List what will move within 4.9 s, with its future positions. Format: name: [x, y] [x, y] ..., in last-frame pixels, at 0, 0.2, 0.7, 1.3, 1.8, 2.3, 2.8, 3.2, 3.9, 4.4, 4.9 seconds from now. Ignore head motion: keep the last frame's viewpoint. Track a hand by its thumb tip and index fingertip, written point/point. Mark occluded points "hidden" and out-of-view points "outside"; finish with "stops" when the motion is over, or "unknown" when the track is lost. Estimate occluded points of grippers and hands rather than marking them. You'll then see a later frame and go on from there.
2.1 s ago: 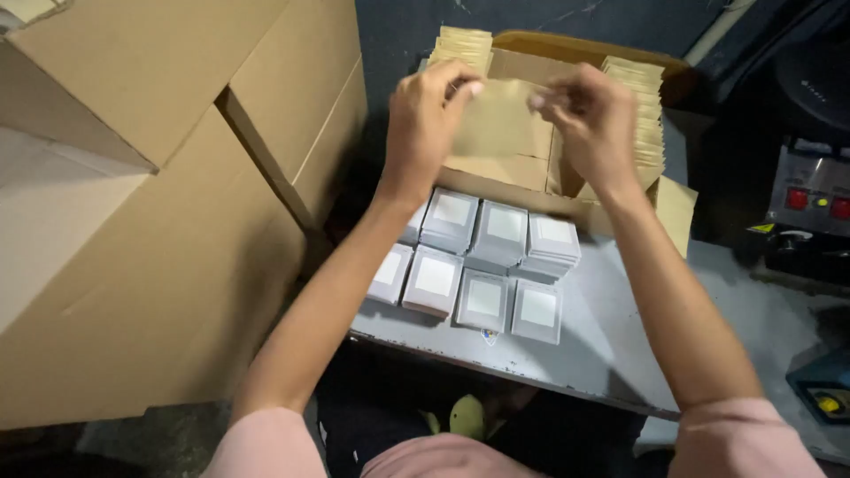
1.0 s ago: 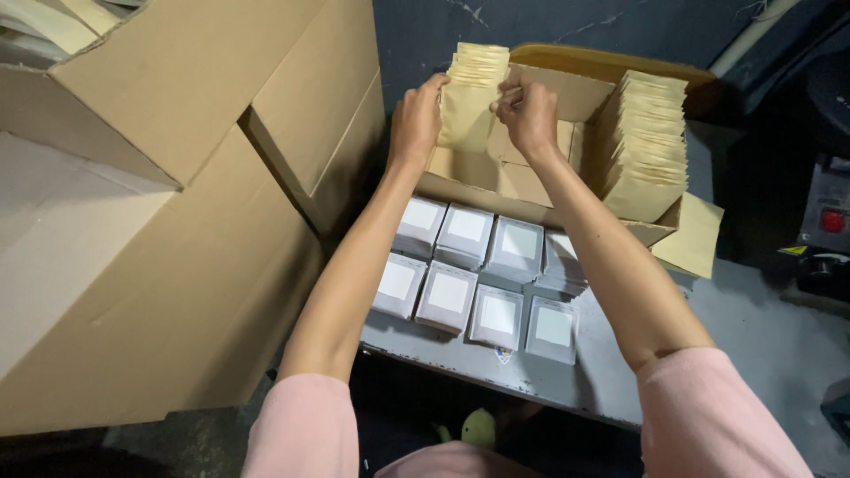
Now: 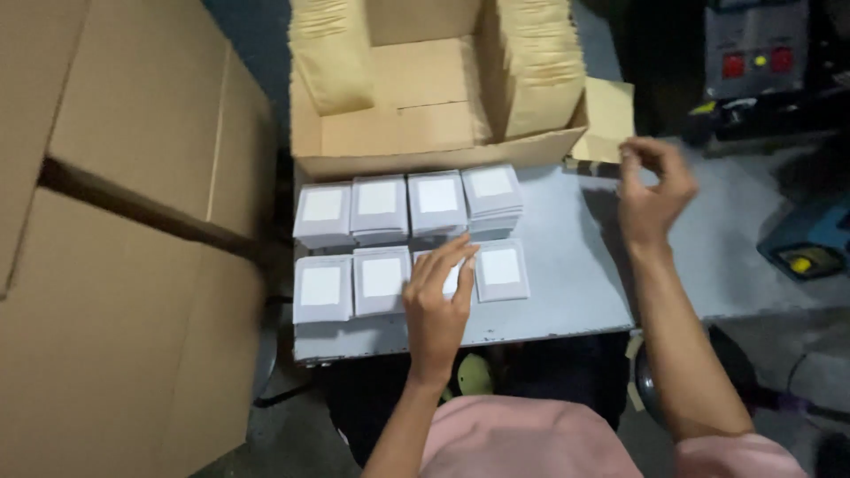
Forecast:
tan paper envelope: [606, 117] [606, 117] [603, 107] [498, 262] [513, 288] [506, 291] [522, 289] [495, 284] [497, 265] [502, 267] [506, 267]
left hand: [469, 263]/[477, 248] [482, 269]/[492, 256] [486, 279]/[493, 268] [477, 277]/[440, 242] [467, 312]/[452, 252] [483, 289]/[452, 249] [496, 301]/[491, 301] [460, 287]/[456, 288] [468, 278]/[450, 261] [477, 280]/[458, 260] [470, 279]/[464, 271]
right hand: [631, 149]/[628, 144] [599, 159]/[609, 136] [622, 150]/[615, 142] [521, 260]/[525, 242] [528, 282]/[536, 280] [514, 289]/[522, 252] [534, 280]/[533, 261] [521, 280]/[526, 276] [532, 263]/[550, 244] [526, 271]/[553, 264] [528, 260]/[533, 262]

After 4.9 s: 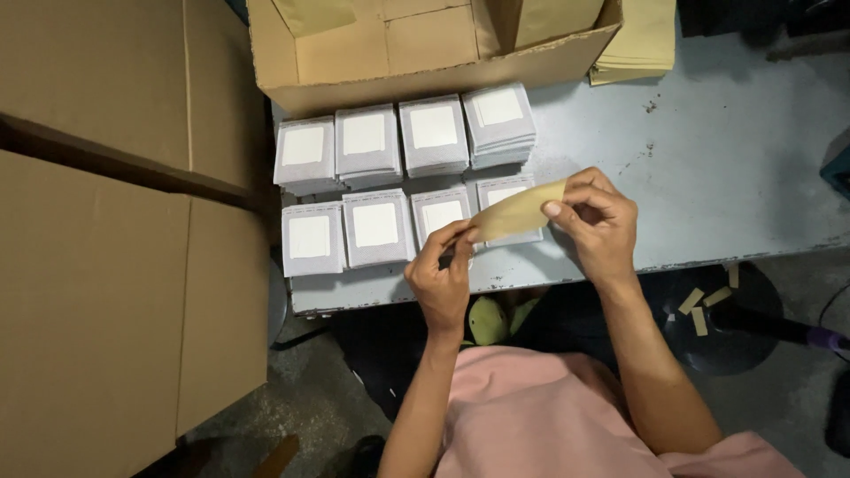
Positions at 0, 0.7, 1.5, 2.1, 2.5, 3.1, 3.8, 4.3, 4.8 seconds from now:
tan paper envelope: [518, 211] [507, 235] [520, 216] [464, 233] [436, 236] [428, 227] [450, 233] [468, 233] [475, 237]
white filter sachet: [507, 201] [507, 201] [507, 201] [507, 201] [507, 201] [538, 209] [531, 236] [527, 246] hidden
left hand: [474, 229]/[468, 219] [458, 238]/[467, 235] [513, 274]/[436, 197] [502, 249]/[417, 195] [477, 252]/[381, 196] [460, 241]/[379, 198] [475, 245]/[404, 203] [489, 239]/[430, 199] [501, 242]/[442, 198]
right hand: [544, 203]/[549, 206] [538, 219]/[537, 225] [547, 249]/[545, 231] [558, 235]/[552, 229] [500, 244]/[546, 189] [551, 224]/[570, 202] [538, 240]/[551, 247] [515, 251]/[532, 242] [543, 278]/[544, 221]

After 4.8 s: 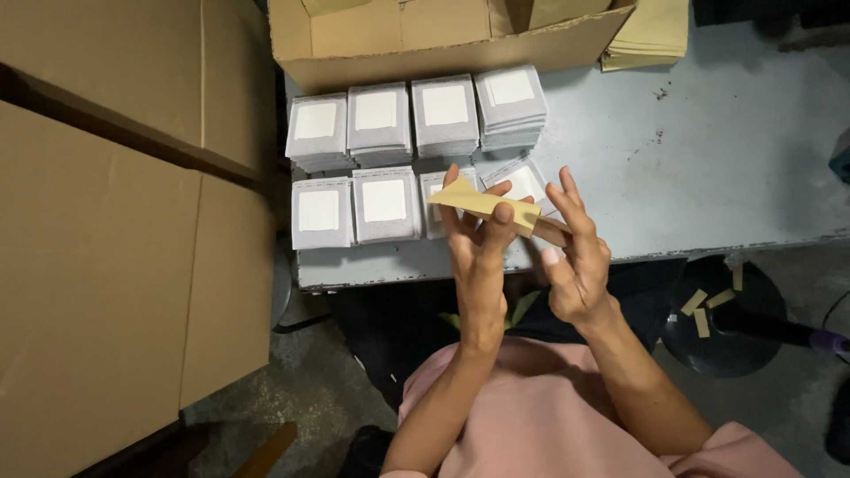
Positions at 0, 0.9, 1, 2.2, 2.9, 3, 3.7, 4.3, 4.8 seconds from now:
tan paper envelope: [483, 206] [532, 189] [536, 186] [522, 193] [523, 207] [523, 202] [489, 158] outside outside
left hand: [509, 206]/[452, 170] [505, 218]/[492, 202] [520, 228]/[500, 209] [489, 238]/[490, 227] [472, 246]/[473, 229] [474, 248]/[474, 234] [459, 214]/[441, 178] [365, 191]/[358, 160] [285, 18]/outside
right hand: [549, 246]/[551, 191] [558, 191]/[560, 170] [572, 166]/[559, 159] [535, 187]/[557, 168] [561, 212]/[557, 197] [551, 193]/[563, 173] [481, 175]/[485, 138] outside outside

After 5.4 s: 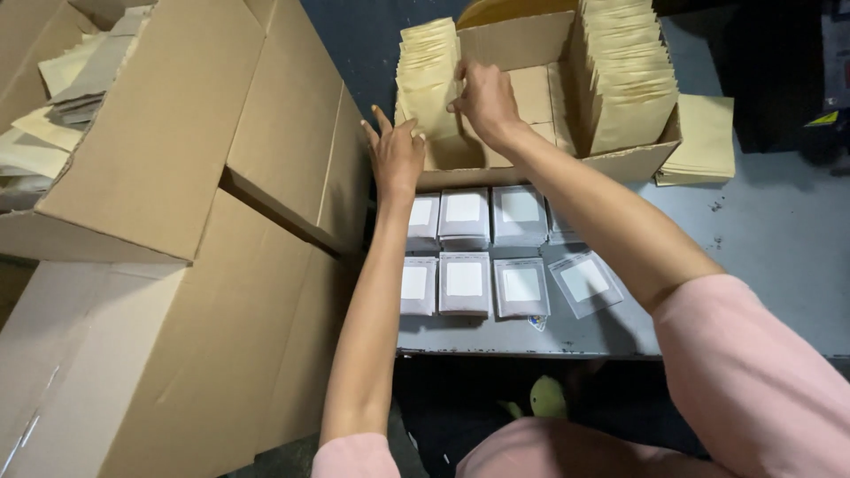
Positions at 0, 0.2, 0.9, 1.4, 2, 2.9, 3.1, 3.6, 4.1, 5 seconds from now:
tan paper envelope: [701, 137] [701, 137] [701, 137] [701, 137] [703, 140] [740, 145] [601, 269] [585, 281] [579, 293] [610, 282]
left hand: [414, 138]/[414, 119] [414, 136]/[416, 114] [579, 285]/[584, 278] [580, 295]/[586, 288] [582, 299]/[584, 288] [587, 307]/[578, 288] [592, 314]/[541, 266] [557, 304]/[543, 288] [566, 316]/[499, 268] [599, 329]/[584, 319]
right hand: [454, 105]/[458, 82] [479, 88]/[471, 76] [726, 163]/[722, 142] [696, 186]/[694, 155] [698, 185]/[688, 164] [789, 169]/[806, 170] [636, 267]/[645, 245] [627, 289]/[628, 268] [640, 295]/[623, 297] [603, 332]/[612, 284]

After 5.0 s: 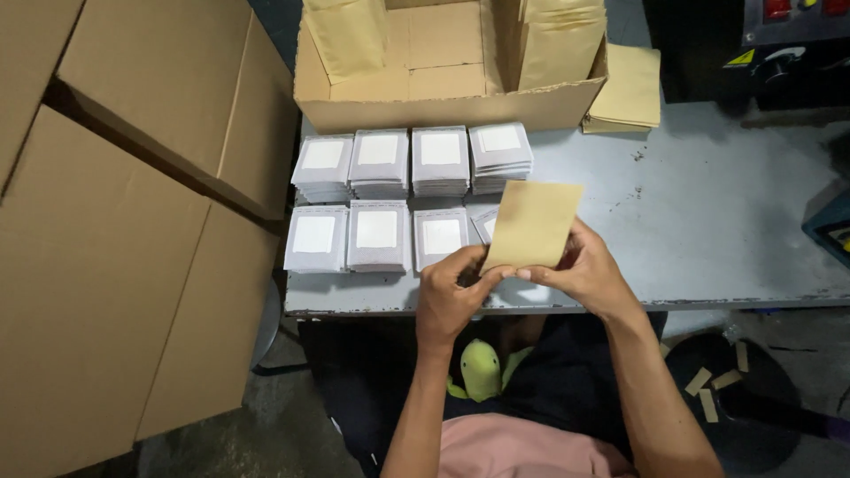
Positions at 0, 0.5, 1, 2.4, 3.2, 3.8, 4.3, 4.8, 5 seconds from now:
tan paper envelope: [533, 227] [506, 248] [500, 224] [511, 227] [523, 224] [514, 236] [527, 215] [508, 223] [503, 226]
left hand: [514, 270]/[498, 259] [459, 248]/[461, 253] [458, 237]/[450, 233] [457, 240]/[459, 240] [475, 245]/[469, 236] [464, 239]/[467, 240] [472, 242]/[450, 216] [544, 241]/[440, 196] [540, 233]/[439, 191]
right hand: [520, 275]/[531, 223] [534, 241]/[547, 235] [542, 227]/[551, 202] [545, 227]/[548, 224] [575, 214]/[561, 226] [561, 216]/[553, 236] [585, 215]/[568, 225] [536, 250]/[532, 240] [538, 253]/[531, 242]

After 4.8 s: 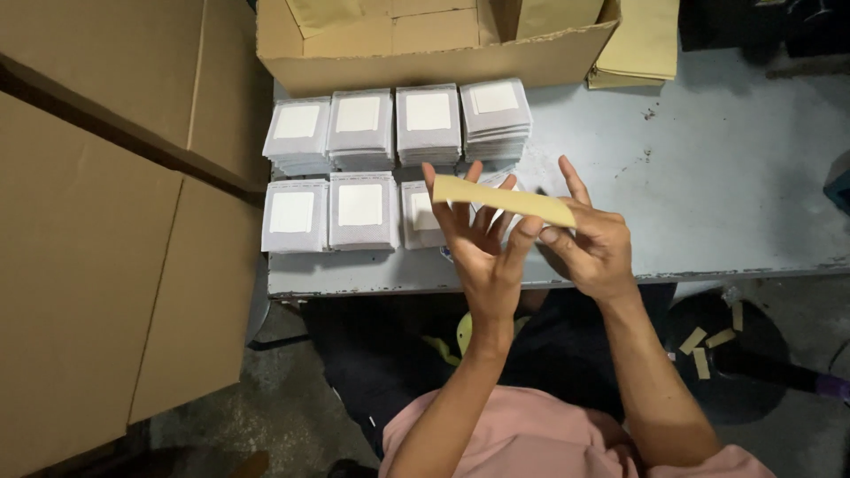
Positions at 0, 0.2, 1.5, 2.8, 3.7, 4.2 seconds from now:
tan paper envelope: [505, 200] [499, 205] [432, 200] [470, 207] [509, 227] [531, 227]
left hand: [545, 223]/[427, 171] [540, 216]/[426, 165] [454, 206]/[367, 173] [475, 204]/[425, 181] [470, 223]/[463, 224] [493, 241]/[479, 233]
right hand: [536, 229]/[531, 218] [538, 233]/[530, 220] [529, 217]/[559, 164] [546, 215]/[572, 216] [558, 235]/[578, 213] [570, 222]/[574, 224]

